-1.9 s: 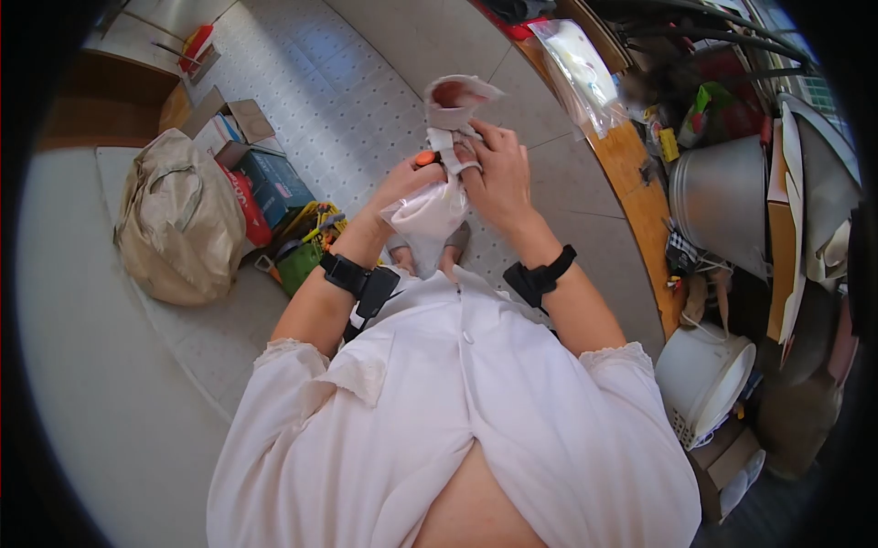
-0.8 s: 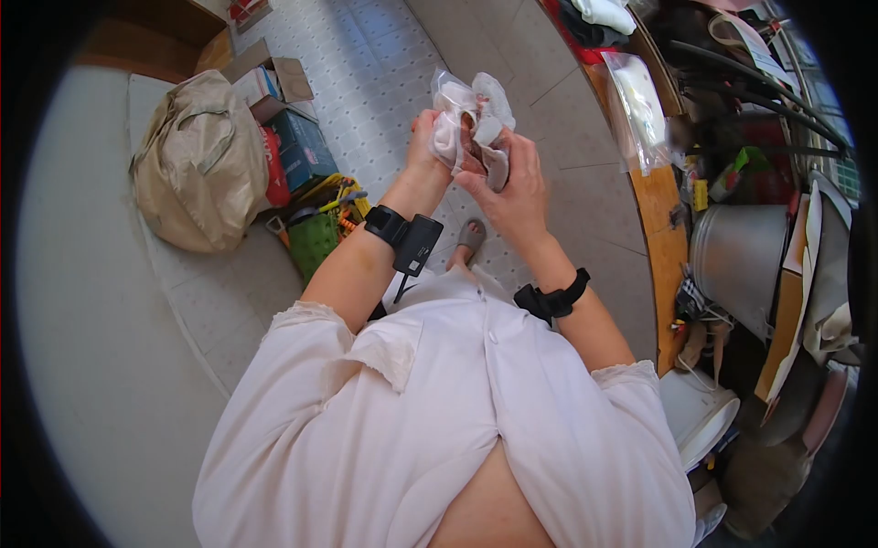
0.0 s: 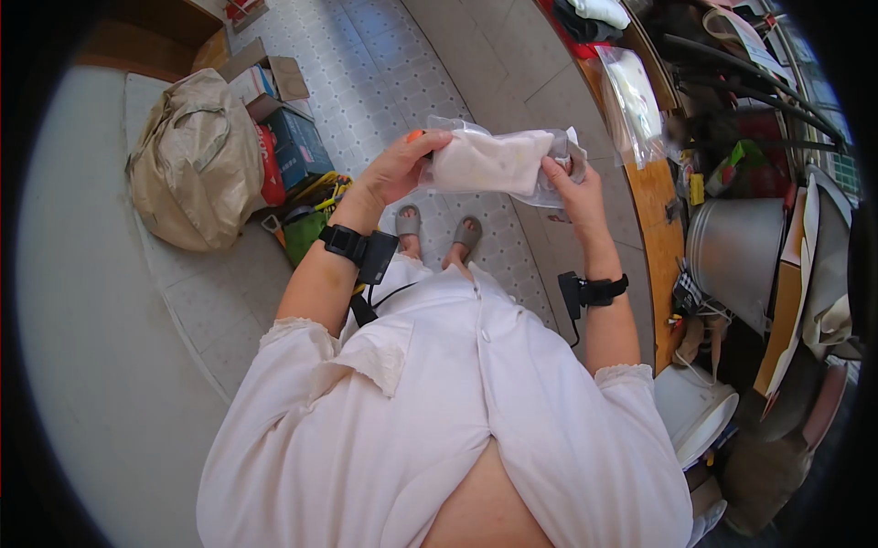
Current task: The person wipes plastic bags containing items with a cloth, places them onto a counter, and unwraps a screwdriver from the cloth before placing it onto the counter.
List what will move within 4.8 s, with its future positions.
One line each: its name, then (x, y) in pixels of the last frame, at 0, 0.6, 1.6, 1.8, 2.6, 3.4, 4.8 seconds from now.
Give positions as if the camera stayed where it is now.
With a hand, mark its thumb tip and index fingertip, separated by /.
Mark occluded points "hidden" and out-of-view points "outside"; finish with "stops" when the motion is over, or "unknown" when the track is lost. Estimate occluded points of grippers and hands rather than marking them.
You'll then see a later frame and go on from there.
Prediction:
clear plastic bag with pale pink fabric: (491, 162) (526, 132) (677, 225) (665, 202) stops
gray-white cloth with red pattern: (565, 167) (475, 130) (587, 247) (614, 252) (578, 163) (485, 137) (507, 160)
stubby orange and black screwdriver: (414, 137) hidden (670, 184) (649, 177) hidden hidden hidden
left hand: (443, 132)/(455, 141) (463, 123)/(488, 130) (691, 205)/(680, 204) (677, 192)/(664, 175) (566, 171)/(576, 164) (495, 188)/(493, 183) (509, 164)/(520, 155)
right hand: (549, 159)/(549, 158) (493, 158)/(496, 136) (596, 237)/(587, 237) (627, 246)/(613, 243) (565, 182)/(580, 145) (493, 151)/(495, 139) (514, 130)/(520, 135)

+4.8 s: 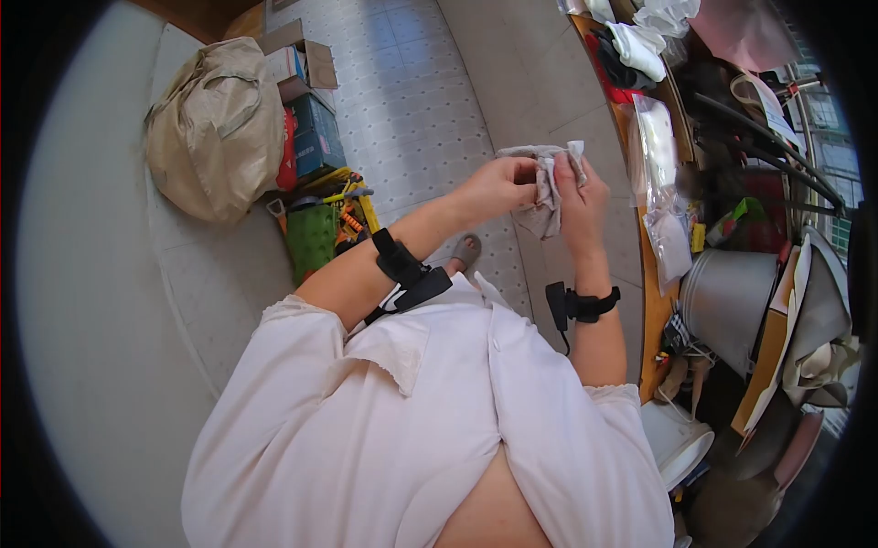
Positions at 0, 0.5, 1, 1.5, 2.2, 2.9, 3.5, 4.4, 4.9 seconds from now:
gray-white cloth with red pattern: (546, 185) (534, 166) (550, 172) (569, 163) (566, 158) (556, 145) (567, 156) (553, 179) (558, 170)
stubby orange and black screwdriver: hidden (548, 160) (572, 163) (560, 165) (543, 169) (533, 179) (511, 156) (552, 159) (539, 151)
left hand: (546, 189)/(557, 183) (531, 145)/(543, 153) (537, 155)/(553, 161) (557, 177)/(563, 157) (552, 180)/(553, 159) (541, 192)/(540, 170) (513, 166)/(516, 150) (545, 160)/(538, 128) (544, 173)/(541, 152)
right hand: (558, 159)/(560, 165) (530, 168)/(545, 146) (541, 175)/(559, 161) (583, 149)/(580, 152) (592, 150)/(584, 145) (548, 150)/(568, 132) (598, 158)/(571, 135) (575, 151)/(552, 144) (567, 139)/(553, 143)

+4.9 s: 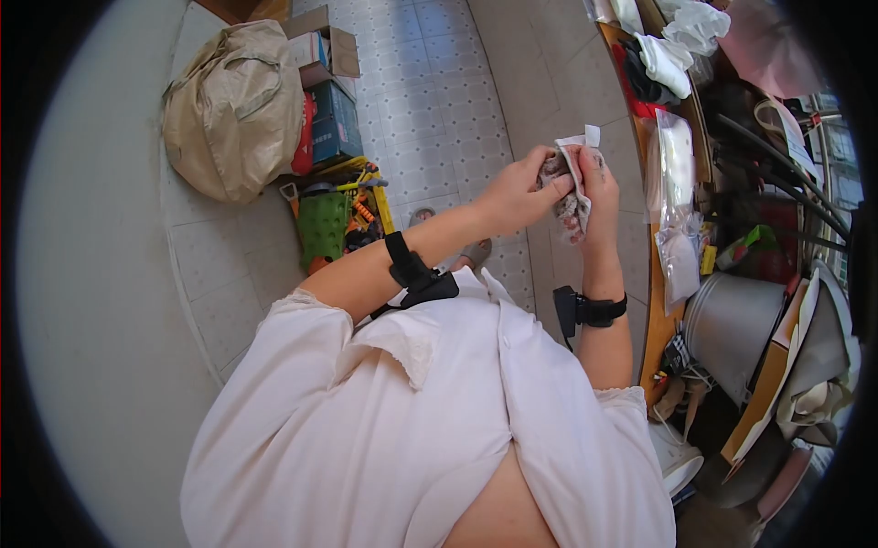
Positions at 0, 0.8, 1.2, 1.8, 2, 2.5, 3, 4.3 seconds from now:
gray-white cloth with red pattern: (573, 181) (537, 180) (561, 194) (577, 146) (540, 155) (540, 183) (560, 214) (571, 224)
stubby orange and black screwdriver: (557, 160) (536, 145) (561, 162) (544, 172) (538, 176) (524, 185) (553, 182) (542, 201)
left hand: (560, 182)/(558, 160) (540, 121)/(547, 122) (548, 135)/(565, 141) (557, 179)/(556, 158) (543, 194)/(545, 187) (530, 192)/(530, 174) (560, 204)/(569, 182) (544, 221)/(540, 214)
right hand: (585, 150)/(571, 153) (545, 171)/(542, 152) (575, 154)/(571, 153) (585, 163)/(581, 154) (563, 158)/(563, 153) (545, 179)/(542, 177) (596, 179)/(565, 174) (596, 208)/(574, 201)

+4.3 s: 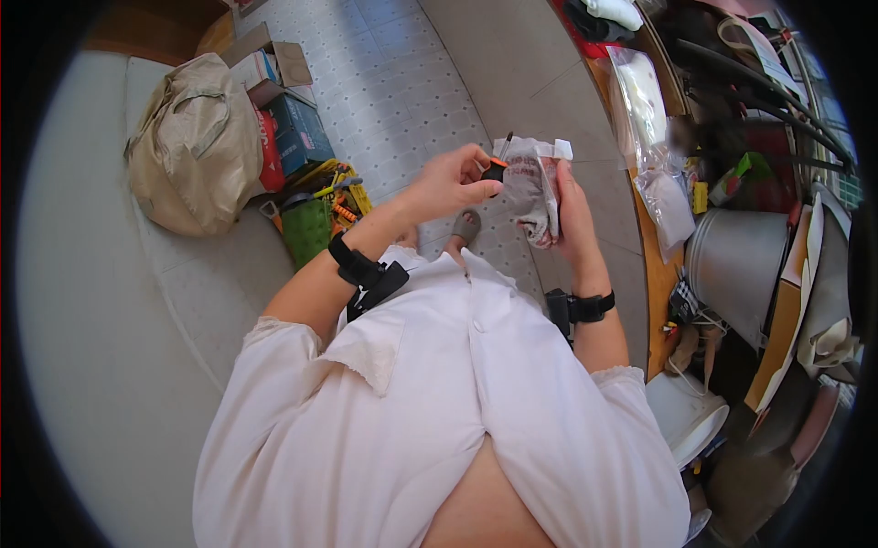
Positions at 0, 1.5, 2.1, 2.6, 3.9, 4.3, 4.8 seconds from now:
gray-white cloth with red pattern: (532, 186) (600, 225) (625, 334) (635, 344) (417, 126) (401, 68) (342, 53)
stubby orange and black screwdriver: (495, 169) (590, 221) (655, 283) (681, 290) hidden hidden hidden
left hand: (501, 190)/(498, 182) (584, 231)/(586, 202) (651, 300)/(652, 280) (670, 290)/(672, 272) (371, 139)/(380, 143) (318, 87)/(326, 88) (328, 68)/(334, 68)
right hand: (555, 164)/(531, 162) (612, 207)/(598, 202) (644, 329)/(633, 324) (653, 342)/(644, 334) (429, 141)/(435, 133) (402, 77)/(415, 70) (361, 49)/(368, 42)

